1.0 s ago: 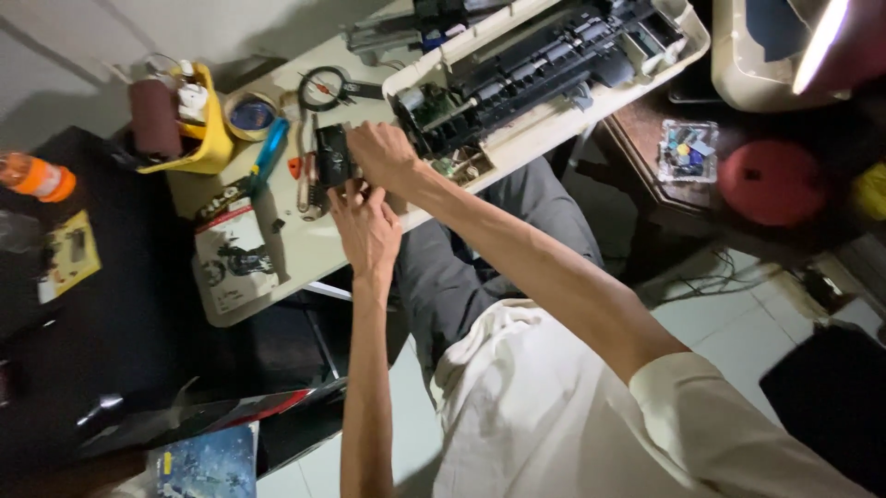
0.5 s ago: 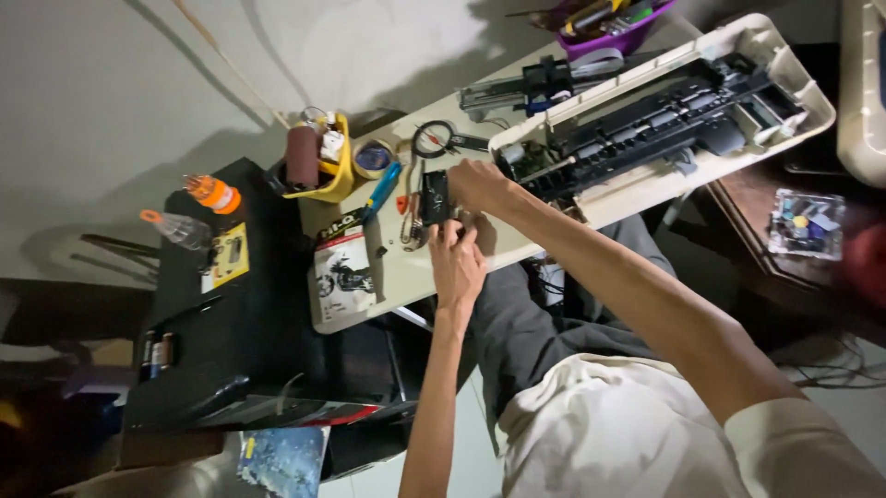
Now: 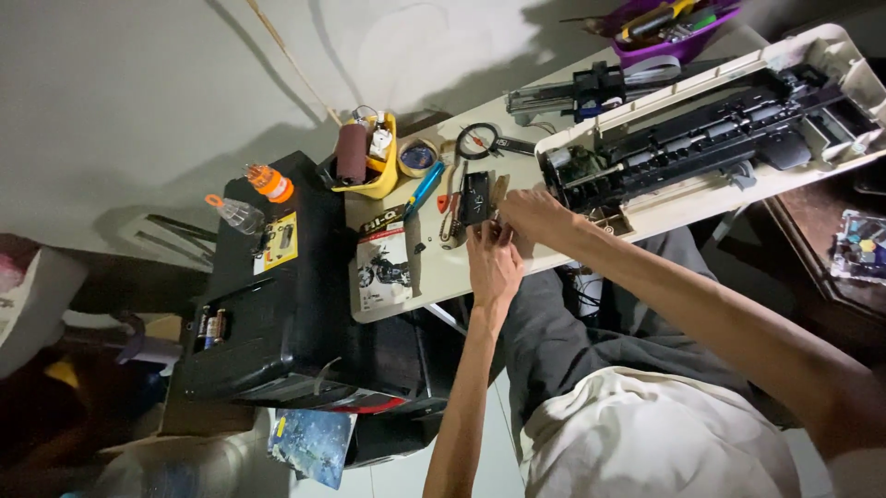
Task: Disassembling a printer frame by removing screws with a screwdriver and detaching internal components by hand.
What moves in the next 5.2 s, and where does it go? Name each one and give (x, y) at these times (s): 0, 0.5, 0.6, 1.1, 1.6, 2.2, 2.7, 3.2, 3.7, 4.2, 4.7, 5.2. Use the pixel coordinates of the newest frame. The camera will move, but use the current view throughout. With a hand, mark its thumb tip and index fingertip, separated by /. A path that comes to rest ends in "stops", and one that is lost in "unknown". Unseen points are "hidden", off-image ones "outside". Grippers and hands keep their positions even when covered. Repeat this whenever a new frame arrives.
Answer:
small metal screw: hidden hidden hidden hidden (523, 271) (602, 191) (604, 156) (580, 163) (560, 155) (553, 166) stops
left hand: (508, 244)/(514, 231) (521, 254)/(509, 229) (520, 250)/(510, 231) (510, 245)/(509, 222) (505, 237)/(506, 212) (528, 208)/(521, 190) (539, 192)/(531, 174) (549, 194)/(539, 172) (550, 191)/(541, 169) (548, 181)/(541, 163) stops
right hand: (515, 221)/(516, 218) (527, 257)/(531, 250) (531, 263)/(533, 251) (537, 271)/(529, 259) (544, 281)/(537, 280) (612, 204)/(605, 181) (618, 166)/(613, 156) (591, 172)/(588, 163) (571, 158)/(572, 150) (567, 150)/(569, 147) (571, 157)/(577, 153) (566, 161)/(568, 156)

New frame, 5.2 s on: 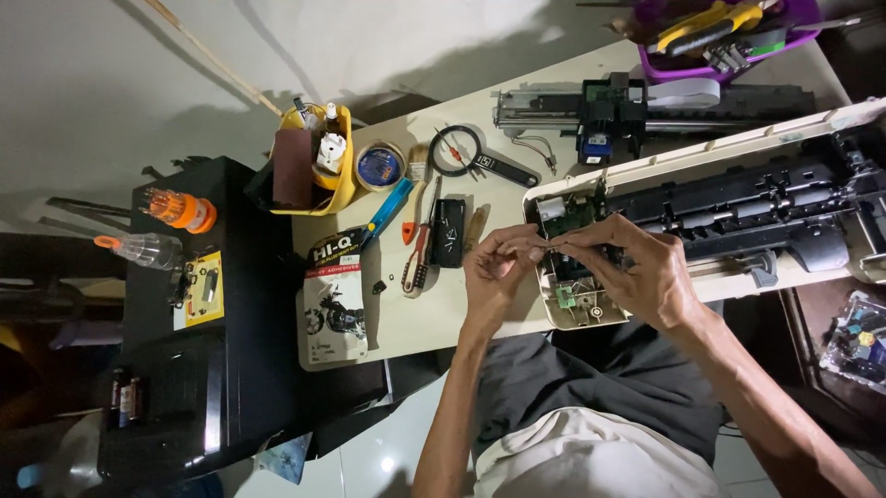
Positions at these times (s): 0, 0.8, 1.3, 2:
small metal screw: (547, 245) (550, 244) (550, 243) (521, 246)
left hand: (543, 248)/(537, 226) (552, 252)/(551, 239) (552, 251)/(551, 234) (530, 256)/(526, 241)
right hand: (565, 251)/(568, 247) (558, 247)/(555, 246) (554, 241)/(554, 246) (528, 251)/(531, 253)

